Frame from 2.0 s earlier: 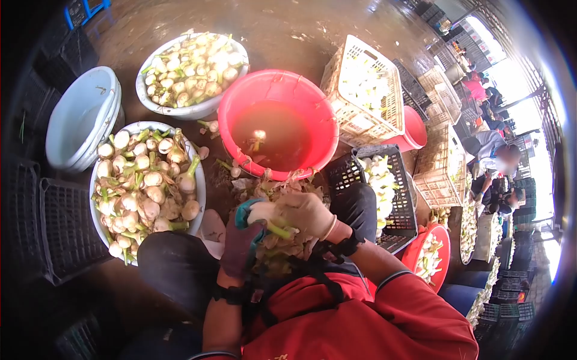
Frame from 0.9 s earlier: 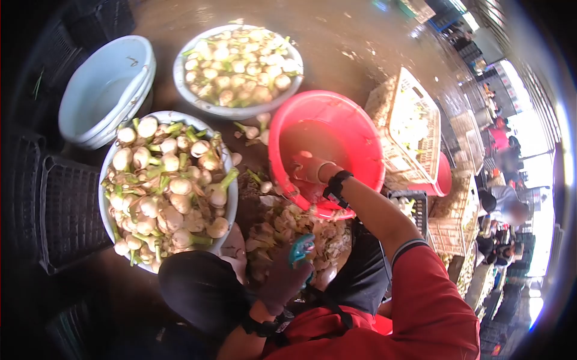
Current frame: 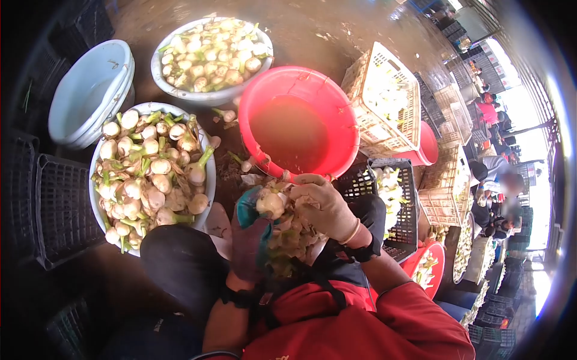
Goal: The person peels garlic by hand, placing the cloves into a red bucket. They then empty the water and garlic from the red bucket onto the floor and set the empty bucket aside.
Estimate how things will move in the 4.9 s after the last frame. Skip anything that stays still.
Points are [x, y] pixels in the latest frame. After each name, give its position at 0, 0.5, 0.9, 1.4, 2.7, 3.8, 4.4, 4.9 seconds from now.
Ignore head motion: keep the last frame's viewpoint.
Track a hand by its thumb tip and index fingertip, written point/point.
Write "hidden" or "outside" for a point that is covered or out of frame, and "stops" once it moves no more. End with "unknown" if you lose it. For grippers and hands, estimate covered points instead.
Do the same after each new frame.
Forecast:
garlic bulb with green stalk: [270, 204] [271, 208] [272, 213] [284, 225] [285, 223] [298, 212] [259, 205] [273, 217]
left hand: [265, 209]/[265, 191] [273, 221]/[267, 199] [267, 220]/[266, 196] [288, 236]/[292, 208] [288, 238]/[285, 211] [293, 228]/[289, 202] [261, 215]/[261, 197] [279, 225]/[272, 201]
right hand: [305, 204]/[294, 199] [287, 207]/[288, 204] [315, 192]/[320, 184] [295, 218]/[297, 216] [295, 223]/[292, 219] [311, 216]/[304, 207] [300, 265]/[296, 262] [287, 212]/[286, 206]

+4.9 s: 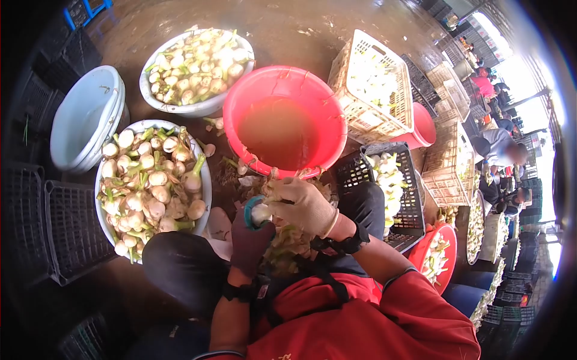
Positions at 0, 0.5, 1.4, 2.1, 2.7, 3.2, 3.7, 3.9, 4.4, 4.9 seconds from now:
small garlic bulb with thin stalk: [242, 168] [242, 168] [242, 168] [236, 185] [229, 205] [248, 209] [251, 214] [238, 214] [247, 215] [250, 218]
left hand: [269, 221]/[260, 198] [261, 220]/[252, 199] [296, 262]/[294, 244] [284, 252]/[281, 241] [232, 227]/[219, 207] [252, 218]/[238, 200] [243, 217]/[244, 205] [226, 216]/[231, 205] [229, 217]/[238, 204] [253, 227]/[254, 206]
right hand: [272, 207]/[271, 201] [290, 222]/[287, 213] [232, 194]/[233, 190] [246, 182]/[248, 178] [229, 211]/[223, 204] [259, 207]/[262, 203] [273, 205]/[272, 203] [288, 208]/[287, 201] [282, 209]/[278, 204] [262, 215]/[265, 214]

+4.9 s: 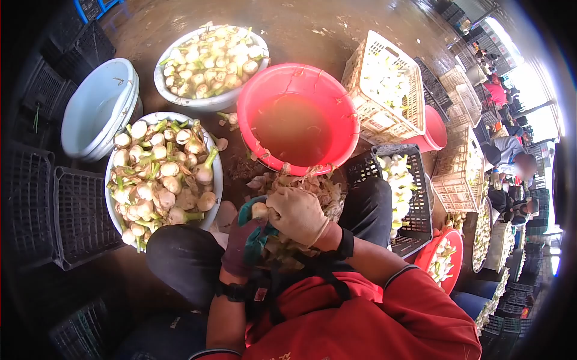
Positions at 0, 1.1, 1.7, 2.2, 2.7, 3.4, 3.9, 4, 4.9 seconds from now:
left hand: [263, 219]/[265, 199] [261, 222]/[263, 203] [259, 211]/[254, 192] [259, 213]/[257, 197] [259, 211]/[258, 197] [239, 209]/[239, 193] [255, 198]/[253, 187] [255, 198]/[253, 186] [244, 207]/[241, 192]
right hand: [272, 208]/[275, 207] [331, 161]/[326, 163] [300, 223]/[295, 220] [329, 163]/[327, 150] [256, 153]/[260, 146] [324, 135]/[319, 127] [275, 92]/[278, 89] [268, 118]/[269, 111] [272, 210]/[270, 201]

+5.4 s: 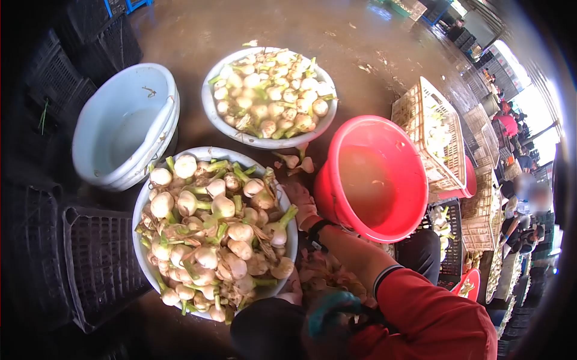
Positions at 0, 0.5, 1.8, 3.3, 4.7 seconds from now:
left hand: [341, 312]/[337, 294] [346, 318]/[344, 300] [376, 288]/[374, 271] [382, 303]/[380, 276] [373, 292]/[367, 272]
right hand: [285, 203]/[283, 189] [293, 209]/[292, 202] [386, 280]/[389, 273] [386, 278]/[383, 276] [393, 283]/[385, 272]

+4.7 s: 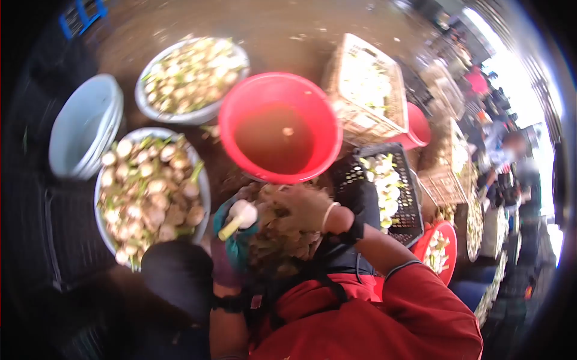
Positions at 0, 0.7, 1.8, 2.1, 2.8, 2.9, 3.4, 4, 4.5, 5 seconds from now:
large garlic bulb with thick stalk: [191, 188] [191, 188] [221, 210] [235, 213] [243, 217] [245, 220] [245, 223] [253, 226] [270, 230] [275, 223]
left hand: [237, 219]/[238, 201] [264, 223]/[262, 206] [210, 223]/[219, 202] [244, 226]/[222, 199] [253, 229]/[233, 202] [248, 232]/[231, 202] [228, 223]/[239, 204] [249, 229]/[252, 208] [265, 235]/[265, 219] [268, 234]/[260, 208]
right hand: [279, 218]/[268, 206] [344, 171]/[345, 159] [246, 198]/[238, 192] [257, 210]/[256, 202] [263, 205]/[264, 200] [271, 198]/[271, 193] [263, 218]/[266, 216] [268, 213]/[276, 215] [273, 223]/[277, 217] [281, 210]/[282, 210]

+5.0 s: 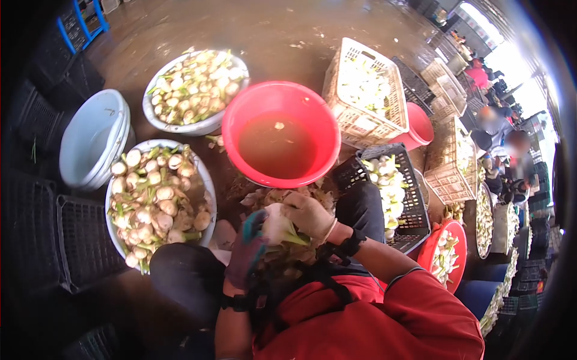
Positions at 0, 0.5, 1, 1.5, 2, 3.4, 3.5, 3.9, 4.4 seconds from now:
large garlic bulb with thick stalk: [275, 225] [265, 239] [254, 215] [269, 216] [271, 224] hidden hidden hidden hidden
left hand: [268, 235]/[261, 211] [258, 242]/[265, 219] [246, 226]/[244, 207] [262, 234]/[262, 224] [253, 233]/[254, 229] [261, 200]/[257, 188] [256, 186]/[254, 181] [275, 181]/[274, 174] [268, 137]/[269, 136]
right hand: [281, 212]/[282, 213] [313, 169]/[303, 167] [278, 234]/[274, 227] [280, 225]/[287, 218] [291, 226]/[291, 228] [354, 189]/[357, 182] [318, 194]/[323, 182] [295, 196]/[292, 185] [287, 151]/[287, 144]

